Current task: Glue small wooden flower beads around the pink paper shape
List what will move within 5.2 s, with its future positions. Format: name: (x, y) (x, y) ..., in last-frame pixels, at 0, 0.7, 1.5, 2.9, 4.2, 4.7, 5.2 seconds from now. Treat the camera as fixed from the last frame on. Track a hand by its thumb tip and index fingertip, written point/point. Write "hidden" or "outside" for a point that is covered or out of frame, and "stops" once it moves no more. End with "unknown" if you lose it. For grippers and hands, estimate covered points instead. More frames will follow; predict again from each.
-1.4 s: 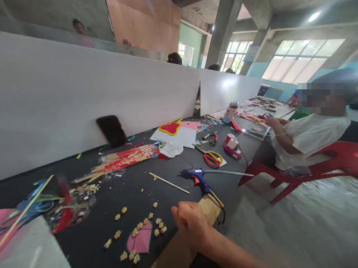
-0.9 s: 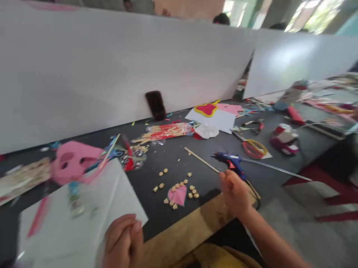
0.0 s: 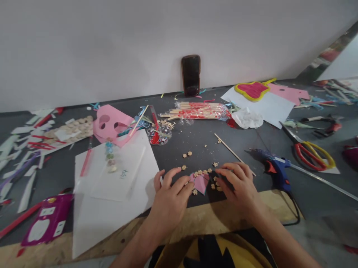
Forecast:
left hand: (188, 189)/(195, 185) (195, 185)/(199, 178) (194, 172)/(192, 172) stops
right hand: (219, 177)/(215, 172) (202, 171)/(198, 170) (201, 171)/(200, 169) (201, 171)/(198, 170) (202, 170)/(201, 169) stops

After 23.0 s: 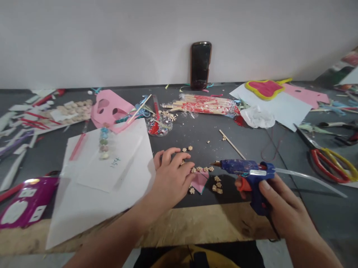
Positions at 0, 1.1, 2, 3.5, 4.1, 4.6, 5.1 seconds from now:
blue hot glue gun: (252, 176) (238, 174) (237, 175) (238, 174) (238, 175) (269, 164) (261, 159)
right hand: (258, 179)/(248, 171) (240, 178)/(235, 177) (237, 179)/(234, 174) (238, 179)/(235, 178) (238, 182)/(234, 176) (273, 164)/(269, 169) (267, 166)/(268, 162)

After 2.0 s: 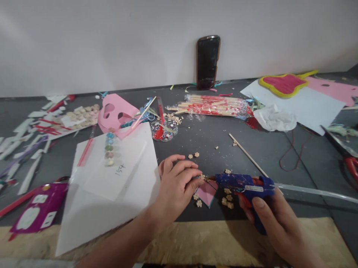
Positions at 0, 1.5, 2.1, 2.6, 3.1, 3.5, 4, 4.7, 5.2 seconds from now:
blue hot glue gun: (252, 190) (253, 190) (252, 190) (292, 177) (281, 171) stops
right hand: (252, 196)/(247, 188) (253, 196)/(248, 193) (252, 199)/(247, 189) (298, 179)/(291, 182) (290, 181)/(290, 175) (211, 179)/(207, 173) (209, 176)/(205, 176) stops

